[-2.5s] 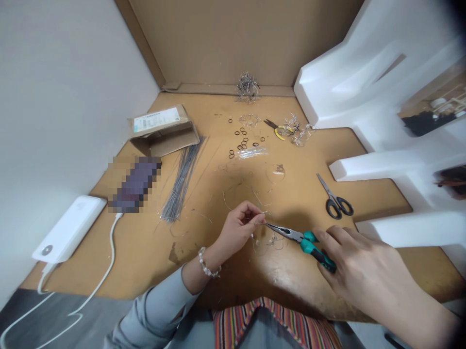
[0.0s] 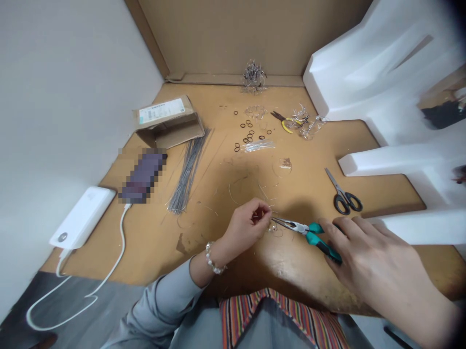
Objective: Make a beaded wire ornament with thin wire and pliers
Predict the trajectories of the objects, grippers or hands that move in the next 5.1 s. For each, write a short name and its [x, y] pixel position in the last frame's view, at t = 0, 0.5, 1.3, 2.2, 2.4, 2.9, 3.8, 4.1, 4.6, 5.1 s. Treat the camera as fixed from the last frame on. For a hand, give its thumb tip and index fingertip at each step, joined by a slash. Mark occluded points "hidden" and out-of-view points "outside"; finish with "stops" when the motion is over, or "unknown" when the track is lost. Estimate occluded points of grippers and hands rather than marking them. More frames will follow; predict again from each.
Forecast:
teal-handled needle-nose pliers: [308, 232] [309, 233] [308, 230] [311, 232] [312, 233] [320, 224] [300, 212] [305, 212] [312, 214] [312, 214]
left hand: [270, 214]/[270, 215] [271, 214]/[270, 215] [271, 211]/[269, 213] [271, 212]/[269, 213] [270, 210]/[269, 211] [264, 204]/[263, 204] [267, 211]/[264, 211] [265, 203]/[262, 204] [268, 208]/[266, 204] [272, 218]/[275, 217]
right hand: [339, 242]/[325, 227] [339, 245]/[328, 232] [342, 240]/[325, 226] [335, 247]/[328, 230] [331, 246]/[325, 224] [328, 241]/[328, 218] [303, 222]/[308, 205] [300, 225]/[299, 207] [280, 214]/[275, 216] [284, 220]/[280, 220]

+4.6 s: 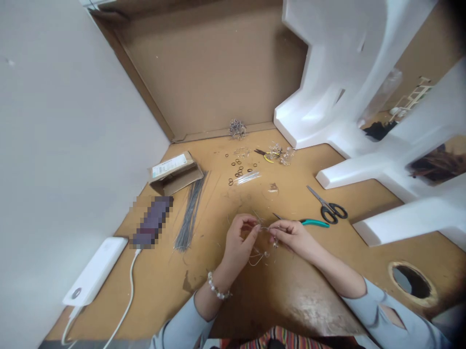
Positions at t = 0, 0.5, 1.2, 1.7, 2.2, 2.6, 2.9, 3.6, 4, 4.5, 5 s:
left hand: [258, 227]/[257, 224] [263, 234]/[265, 234] [262, 235]/[265, 236] [263, 235]/[265, 237] [264, 236]/[270, 232] [263, 236]/[270, 232] [265, 239]/[272, 232] [264, 238]/[268, 236] [262, 235]/[268, 231] [264, 238]/[267, 242] [265, 239]/[268, 243]
right hand: [269, 229]/[268, 235] [275, 235]/[272, 237] [277, 238]/[273, 240] [277, 241]/[274, 242] [276, 241]/[273, 242] [278, 240]/[275, 241] [277, 241]/[274, 243] [277, 241]/[273, 242] [279, 237]/[275, 238] [278, 238]/[274, 240] [278, 240]/[275, 242]

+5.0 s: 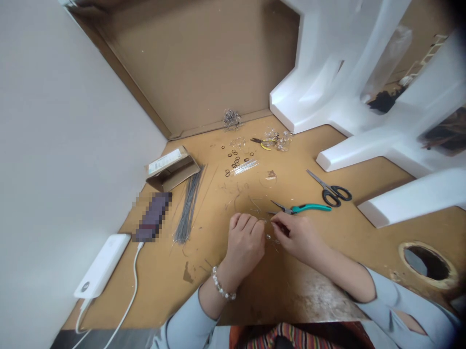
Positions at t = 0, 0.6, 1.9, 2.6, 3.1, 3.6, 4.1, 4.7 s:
teal-handled needle-nose pliers: [293, 210] [293, 210] [293, 210] [300, 211] [304, 219] [301, 222] [302, 225] [308, 226]
beaded wire ornament: [268, 235] [266, 234] [254, 246] [255, 245] [255, 244] [255, 248] [257, 249] [258, 251]
left hand: [261, 226]/[265, 229] [261, 220]/[261, 222] [256, 220]/[255, 225] [253, 217]/[253, 223] [255, 220]/[256, 225] [258, 224]/[259, 229] stops
right hand: [275, 226]/[273, 229] [271, 223]/[269, 226] [308, 224]/[305, 205] [313, 216]/[305, 202] [331, 225]/[310, 209] [327, 222]/[306, 211] [334, 222]/[308, 213] [347, 229]/[313, 214]

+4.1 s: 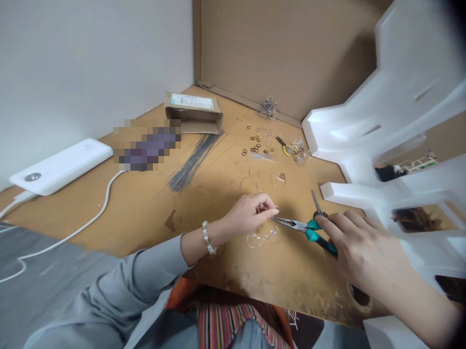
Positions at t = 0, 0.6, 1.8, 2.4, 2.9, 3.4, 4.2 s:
teal-handled needle-nose pliers: [308, 229] [311, 232] [313, 233] [313, 233] [312, 234] [314, 240] [333, 231]
beaded wire ornament: [263, 230] [265, 232] [266, 232] [266, 233] [265, 235] [268, 237] [272, 231]
right hand: [339, 237]/[319, 222] [344, 246]/[321, 225] [343, 249]/[324, 227] [348, 247]/[324, 226] [348, 249]/[323, 228] [354, 258]/[327, 233] [337, 249]/[338, 228]

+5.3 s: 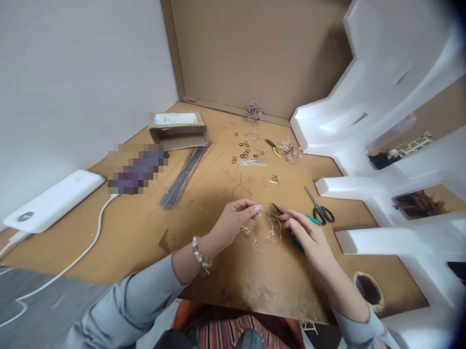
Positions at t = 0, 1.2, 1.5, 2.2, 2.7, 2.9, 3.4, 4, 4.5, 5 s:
beaded wire ornament: [261, 230] [260, 225] [265, 223] [257, 246] [260, 240] stops
short thin silver wire piece: hidden hidden hidden hidden hidden hidden hidden [255, 155] [261, 180] [267, 193]
left hand: [262, 208]/[261, 212] [262, 210]/[259, 210] [258, 204]/[254, 211] [260, 220]/[253, 228] [256, 215]/[255, 216] [256, 216]/[256, 217] [259, 219]/[258, 220] [259, 220]/[259, 221] [254, 205]/[258, 203] [263, 197]/[263, 201]
right hand: [288, 222]/[281, 212] [273, 219]/[269, 213] [278, 217]/[270, 213] [290, 203]/[283, 203] [263, 171]/[264, 165] [252, 167]/[253, 159] [249, 166]/[250, 159] [255, 159]/[256, 154] [267, 185]/[266, 187] [276, 197]/[270, 199]

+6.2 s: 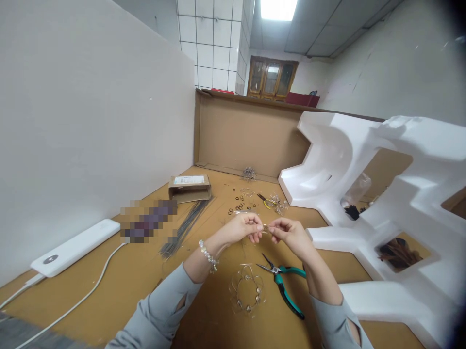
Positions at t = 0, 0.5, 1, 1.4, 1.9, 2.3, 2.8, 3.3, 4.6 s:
teal-handled needle-nose pliers: [279, 272] [279, 272] [279, 272] [279, 272] [279, 272] [279, 272] [279, 272] [276, 273] [267, 243]
short thin silver wire piece: [266, 228] [267, 228] [265, 231] [267, 226] [270, 223] [264, 222] [255, 212] [256, 213] [268, 251]
left hand: [267, 228]/[262, 229] [267, 229]/[264, 230] [269, 230]/[263, 234] [259, 212]/[259, 216] [261, 217]/[263, 220] [263, 217]/[263, 220] [255, 211]/[256, 215] [256, 211]/[257, 216] [269, 253]/[268, 257]
right hand: [267, 228]/[269, 229] [270, 229]/[269, 230] [268, 232]/[267, 234] [272, 223]/[270, 224] [275, 221]/[274, 227] [276, 220]/[276, 226] [287, 254]/[288, 248] [290, 299]/[284, 268] [268, 253]/[275, 246]

